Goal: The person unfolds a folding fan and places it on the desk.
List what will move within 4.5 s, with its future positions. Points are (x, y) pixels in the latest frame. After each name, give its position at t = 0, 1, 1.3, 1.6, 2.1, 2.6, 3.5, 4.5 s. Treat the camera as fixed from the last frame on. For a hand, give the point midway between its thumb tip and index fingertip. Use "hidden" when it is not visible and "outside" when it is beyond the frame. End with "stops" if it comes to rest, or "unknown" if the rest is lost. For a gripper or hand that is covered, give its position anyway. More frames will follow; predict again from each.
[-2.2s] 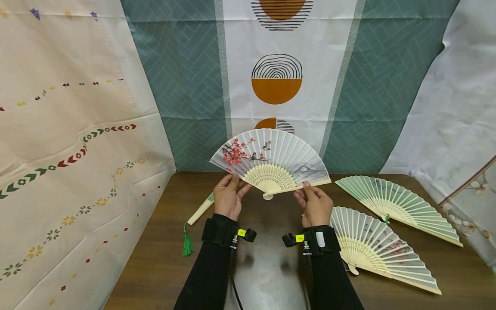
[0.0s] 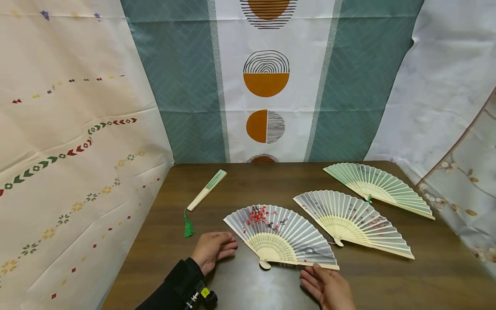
white folding fan with red blossoms: (277, 236) (263, 233) stops
green folding fan with green tassel: (207, 190) (207, 190) (207, 190) (207, 190) (210, 185) (213, 190) (248, 177) (258, 163)
left hand: (229, 235) (226, 231) (219, 208) (210, 183) (204, 194) (206, 204) (245, 190) (245, 184)
right hand: (309, 264) (322, 267) (309, 227) (275, 197) (240, 188) (224, 193) (243, 187) (265, 181)

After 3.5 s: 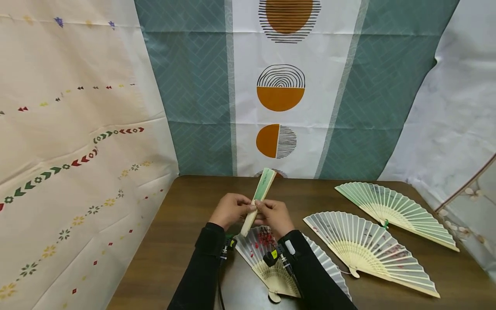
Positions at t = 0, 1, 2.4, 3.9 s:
green folding fan with green tassel: (260, 197) (272, 181) (271, 172) hidden
left hand: (253, 207) (253, 201) (247, 192) unknown
right hand: (251, 204) (274, 199) (288, 196) unknown

